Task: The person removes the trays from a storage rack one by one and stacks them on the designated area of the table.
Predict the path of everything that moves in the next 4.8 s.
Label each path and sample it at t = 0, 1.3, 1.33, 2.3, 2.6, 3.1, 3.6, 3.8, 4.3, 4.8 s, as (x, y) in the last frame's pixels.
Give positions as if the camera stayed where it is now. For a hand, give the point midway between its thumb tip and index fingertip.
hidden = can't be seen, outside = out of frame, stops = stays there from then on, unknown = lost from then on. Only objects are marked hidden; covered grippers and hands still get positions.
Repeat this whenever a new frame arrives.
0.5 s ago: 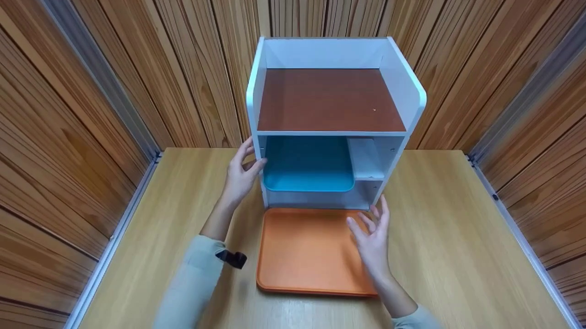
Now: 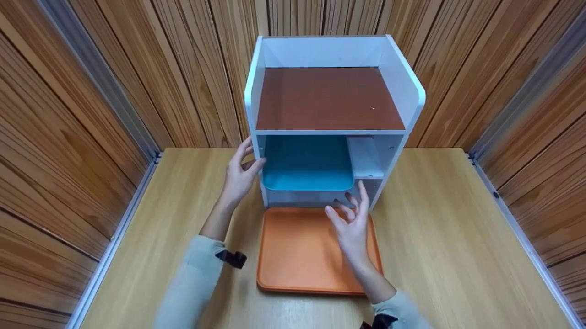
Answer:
teal plastic tray: (308, 156) (308, 156) (308, 156) (321, 160) (324, 165) (328, 169) (332, 175) (333, 178) (335, 183) (340, 189)
right hand: (348, 194) (324, 178) (324, 178) (356, 180) (364, 185) (375, 191) (385, 196) (390, 197) (399, 199) (408, 204)

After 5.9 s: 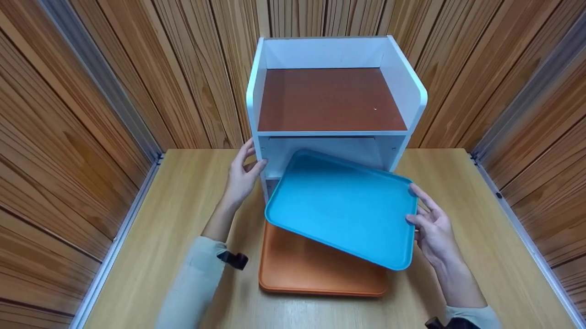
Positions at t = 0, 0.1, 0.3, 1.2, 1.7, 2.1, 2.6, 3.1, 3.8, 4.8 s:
teal plastic tray: (344, 206) (344, 208) (343, 211) (335, 232) (332, 239) (330, 242) (326, 248) (324, 249) stops
right hand: (414, 199) (414, 198) (412, 200) (400, 208) (394, 215) (389, 219) (380, 223) stops

